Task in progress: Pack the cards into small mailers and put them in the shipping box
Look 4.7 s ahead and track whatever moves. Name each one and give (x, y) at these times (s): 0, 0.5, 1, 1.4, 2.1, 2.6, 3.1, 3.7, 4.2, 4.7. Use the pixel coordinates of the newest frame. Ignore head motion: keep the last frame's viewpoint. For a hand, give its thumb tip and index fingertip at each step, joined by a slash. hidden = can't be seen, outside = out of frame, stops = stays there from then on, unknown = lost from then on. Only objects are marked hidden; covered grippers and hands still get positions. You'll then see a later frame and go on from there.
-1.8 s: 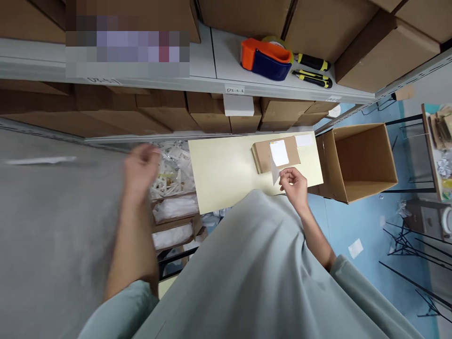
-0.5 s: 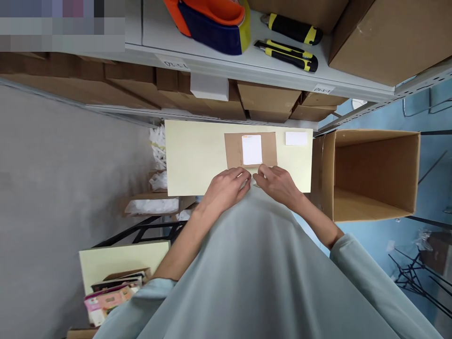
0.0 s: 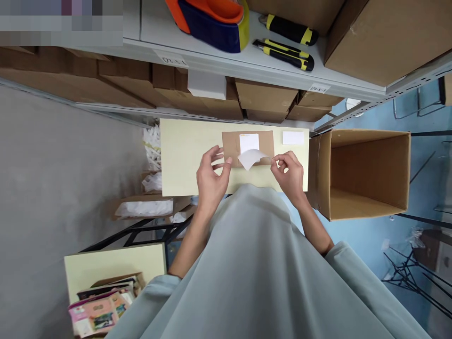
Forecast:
white adhesive label: (251, 158) (255, 154) (250, 156) (250, 146) stops
left hand: (232, 159)/(222, 145) (243, 159)/(241, 159) (244, 158)/(243, 160) (240, 148)/(241, 150) (240, 149)/(241, 151) (240, 150)/(242, 151) (244, 150)/(234, 140) (248, 153)/(244, 139) (246, 160)/(240, 146) (237, 169)/(215, 154)
right hand: (273, 160)/(271, 163) (266, 167)/(268, 169) (259, 170)/(261, 172) (260, 152)/(261, 155) (259, 154)/(258, 156) (259, 154)/(258, 157) (253, 154)/(258, 145) (251, 152)/(248, 139) (252, 146)/(251, 133) (272, 166)/(269, 157)

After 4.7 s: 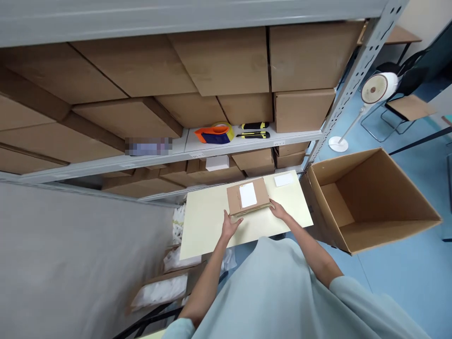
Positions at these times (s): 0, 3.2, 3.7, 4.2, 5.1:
small brown cardboard mailer: (248, 197) (327, 184) (328, 183) (328, 183) hidden
right hand: (270, 204)/(267, 198) (322, 187)/(323, 186) (325, 206)/(322, 207) (343, 190)/(339, 193) (208, 184)/(209, 182)

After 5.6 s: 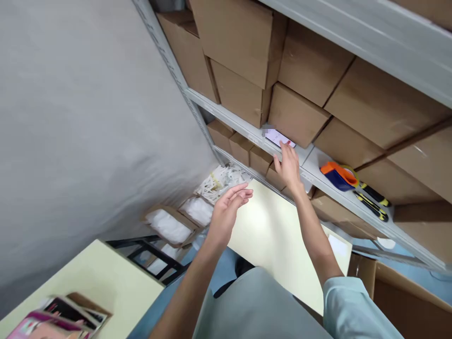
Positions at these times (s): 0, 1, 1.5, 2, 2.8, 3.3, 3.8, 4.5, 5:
pink card with rainbow-framed photo: hidden outside outside outside (273, 283) (312, 255) (311, 242) (321, 230) (342, 248)
left hand: (248, 192)/(249, 186) outside outside outside (251, 275)/(252, 259) (296, 251)/(294, 249) (297, 257)/(300, 244) (306, 234)/(303, 229) (313, 245)/(308, 228)
right hand: (276, 155)/(277, 142) (102, 286)/(97, 261) outside unknown

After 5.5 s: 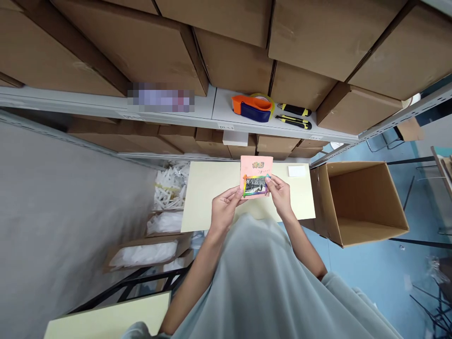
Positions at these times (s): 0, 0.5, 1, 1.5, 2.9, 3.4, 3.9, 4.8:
pink card with rainbow-framed photo: (256, 177) (253, 178) (259, 180) (251, 177) (254, 180) (249, 193) (239, 190) (196, 181)
left hand: (244, 189)/(244, 185) (251, 196)/(254, 190) (239, 191)/(239, 183) (246, 195)/(248, 192) (252, 196)/(251, 186) (236, 193)/(235, 192) (223, 194)/(223, 188) (202, 190)/(204, 180)
right hand: (267, 177)/(262, 172) (257, 184)/(254, 180) (266, 184)/(262, 179) (253, 190)/(256, 179) (257, 185)/(255, 182) (257, 194)/(252, 192) (250, 189)/(249, 176) (195, 179)/(197, 179)

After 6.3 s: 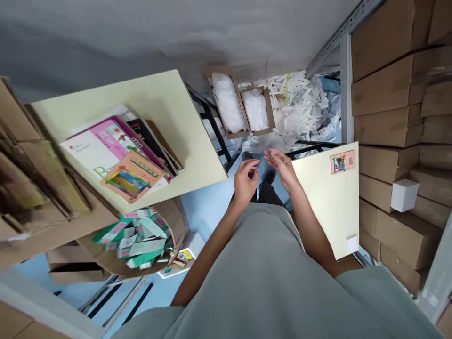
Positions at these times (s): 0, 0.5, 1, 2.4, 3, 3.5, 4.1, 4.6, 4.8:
translucent white protective sleeve: hidden (259, 142) (259, 142) (265, 132) (350, 174) (324, 214) (322, 211) (320, 207) (323, 212)
left hand: (256, 169)/(261, 160) (242, 137)/(246, 129) (259, 148)/(260, 146) (258, 133)/(258, 140) (351, 160)/(350, 170) (327, 212)/(326, 205) (325, 206)/(324, 203) (318, 204)/(315, 204) (317, 204)/(314, 204)

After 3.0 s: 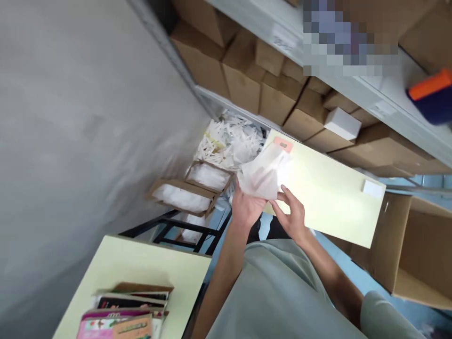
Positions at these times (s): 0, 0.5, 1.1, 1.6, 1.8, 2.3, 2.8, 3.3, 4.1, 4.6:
pink card with rainbow-framed photo: (282, 146) (282, 146) (282, 146) (282, 146) (282, 146) (282, 146) (282, 146) (282, 146) (279, 154) (316, 188)
translucent white protective sleeve: (263, 172) (319, 193) (317, 191) (311, 190) (316, 192) (318, 186) (321, 187) (327, 188) stops
left hand: (239, 173)/(263, 169) (316, 191)/(311, 186) (311, 188)/(309, 185) (305, 192)/(302, 194) (304, 192)/(302, 195) (309, 198)/(308, 204) (327, 198)/(324, 204) (323, 195)/(316, 178) (274, 156)/(273, 161) (309, 192)/(308, 193)
right hand: (273, 201)/(272, 187) (322, 205)/(316, 204) (324, 208)/(316, 207) (324, 200)/(323, 199) (331, 199)/(331, 205) (337, 183)/(334, 186) (332, 177)/(331, 169) (323, 196)/(328, 187) (283, 167)/(284, 161) (324, 194)/(321, 193)

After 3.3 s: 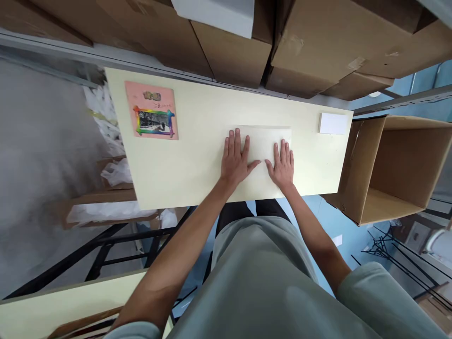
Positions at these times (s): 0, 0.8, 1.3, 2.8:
pink card with rainbow-framed photo: (152, 111) (153, 120) (250, 155) (247, 153)
translucent white protective sleeve: (262, 151) (262, 151) (262, 151) (245, 149)
left hand: (264, 161)/(251, 137) (139, 128)/(145, 137) (239, 164)/(241, 165) (235, 155)/(232, 158)
right hand: (267, 160)/(275, 145) (169, 142)/(173, 130) (261, 161)/(260, 160) (260, 153)/(264, 148)

